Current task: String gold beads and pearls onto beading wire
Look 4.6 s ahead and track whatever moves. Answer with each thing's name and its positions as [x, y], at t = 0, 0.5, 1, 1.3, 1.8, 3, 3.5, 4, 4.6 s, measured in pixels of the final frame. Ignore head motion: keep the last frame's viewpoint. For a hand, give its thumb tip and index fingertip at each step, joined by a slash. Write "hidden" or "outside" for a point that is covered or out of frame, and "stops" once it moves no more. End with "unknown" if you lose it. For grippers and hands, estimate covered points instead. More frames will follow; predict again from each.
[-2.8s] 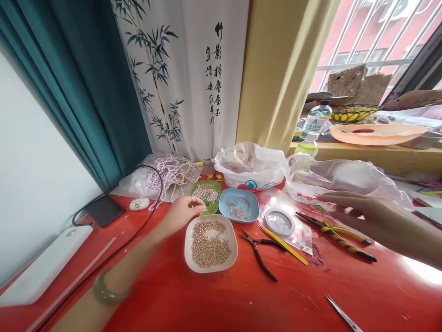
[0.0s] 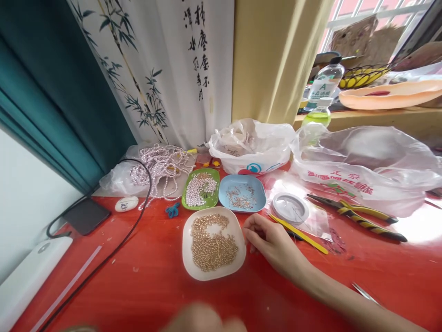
thin beading wire: [244, 230] [244, 227] [244, 225] [240, 221] [238, 221] [239, 226] [239, 231] [239, 232] [237, 229]

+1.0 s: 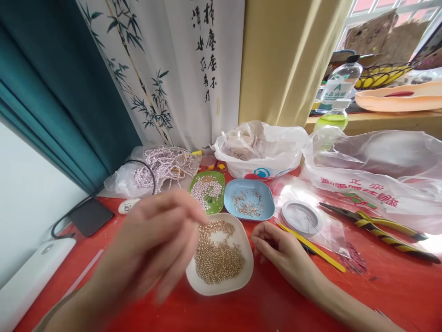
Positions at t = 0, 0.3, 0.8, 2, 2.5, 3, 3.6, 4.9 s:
thin beading wire: [251, 237] [247, 233] [246, 233] [247, 238] [247, 244] [247, 246] [244, 241] [241, 243]
left hand: [173, 208]/[194, 219] [213, 236]/[219, 241] [213, 236]/[214, 241] [220, 243]/[219, 247] [223, 232]/[222, 235] [223, 233]/[223, 234] [225, 236]/[224, 234] [228, 249]/[227, 243]
right hand: [236, 238]/[237, 246] [232, 232]/[234, 242] [232, 234]/[237, 244] [233, 238]/[238, 249] [233, 247]/[239, 254] [236, 252]/[240, 257] [230, 245]/[234, 254] [227, 247]/[233, 262]

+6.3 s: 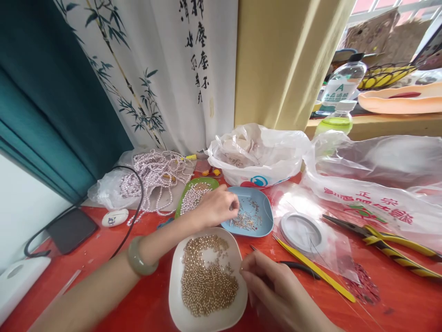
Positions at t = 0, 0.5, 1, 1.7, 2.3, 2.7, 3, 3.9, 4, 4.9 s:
thin beading wire: [240, 268] [236, 250] [234, 252] [234, 251] [232, 250] stops
left hand: [217, 210]/[218, 213] [217, 244]/[214, 243] [215, 242]/[213, 241] [217, 247]/[213, 243] [180, 186]/[183, 186] [186, 187]/[188, 187] [182, 179]/[185, 180] [186, 181]/[186, 183] stops
right hand: [222, 269]/[227, 283] [217, 254]/[224, 267] [217, 259]/[222, 268] [215, 255]/[221, 269] [214, 251]/[220, 266] stops

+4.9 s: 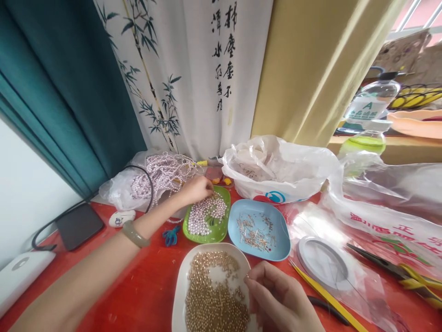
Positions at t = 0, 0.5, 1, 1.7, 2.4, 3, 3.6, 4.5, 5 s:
thin beading wire: [245, 278] [249, 279] [256, 272] [254, 269] [252, 269] [252, 270] [253, 272] [254, 272] [257, 273]
left hand: [194, 192]/[195, 194] [192, 186]/[194, 186] [215, 224]/[211, 224] [219, 239]/[213, 240] [220, 238]/[214, 241] [219, 238]/[214, 243] [221, 240]/[216, 245] [222, 244]/[218, 249] [223, 244]/[218, 248]
right hand: [226, 275]/[230, 293] [225, 277]/[230, 292] [234, 275]/[238, 293] [234, 272]/[240, 289] [233, 270]/[239, 290] [233, 273]/[239, 292] [234, 273]/[239, 291] [238, 275]/[245, 291] [239, 275]/[247, 292]

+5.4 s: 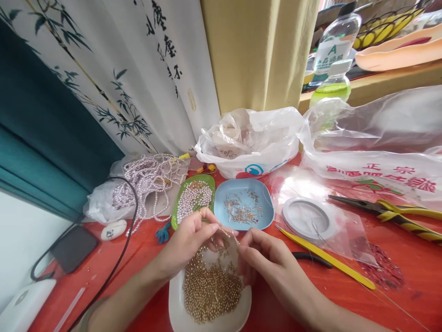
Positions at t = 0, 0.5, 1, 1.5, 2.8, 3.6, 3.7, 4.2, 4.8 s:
thin beading wire: [237, 241] [237, 242] [238, 242] [235, 231] [231, 237] [227, 235] [227, 234] [231, 240] [234, 241]
left hand: [202, 223]/[200, 229] [204, 225]/[201, 231] [204, 227]/[200, 232] [207, 233]/[205, 230] [215, 241]/[214, 248] [213, 242]/[215, 252] stops
right hand: [220, 247]/[229, 259] [221, 251]/[230, 261] [220, 247]/[229, 260] [222, 236]/[226, 252] [221, 237]/[207, 238] [223, 237]/[215, 241] [223, 239]/[215, 241] [227, 250]/[213, 238] [227, 251]/[226, 255]

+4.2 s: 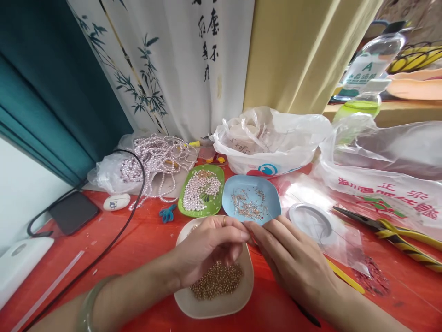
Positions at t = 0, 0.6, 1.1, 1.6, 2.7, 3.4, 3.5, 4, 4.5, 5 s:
thin beading wire: [248, 231] [249, 234] [249, 236] [246, 241] [254, 248] [255, 249] [256, 249] [257, 249] [255, 250] [254, 246]
left hand: [230, 232]/[228, 243] [230, 233]/[228, 242] [233, 237]/[229, 236] [226, 241]/[224, 241] [225, 242]/[228, 244] [223, 240]/[225, 241] [223, 240]/[225, 242] [224, 243]/[226, 244] stops
right hand: [242, 240]/[227, 227] [241, 241]/[235, 245] [243, 237]/[239, 250] [240, 243]/[235, 252] [246, 249]/[241, 259] [249, 249]/[244, 261] [250, 250]/[245, 262] [251, 248]/[245, 262] [248, 249]/[244, 262] [248, 246]/[239, 258]

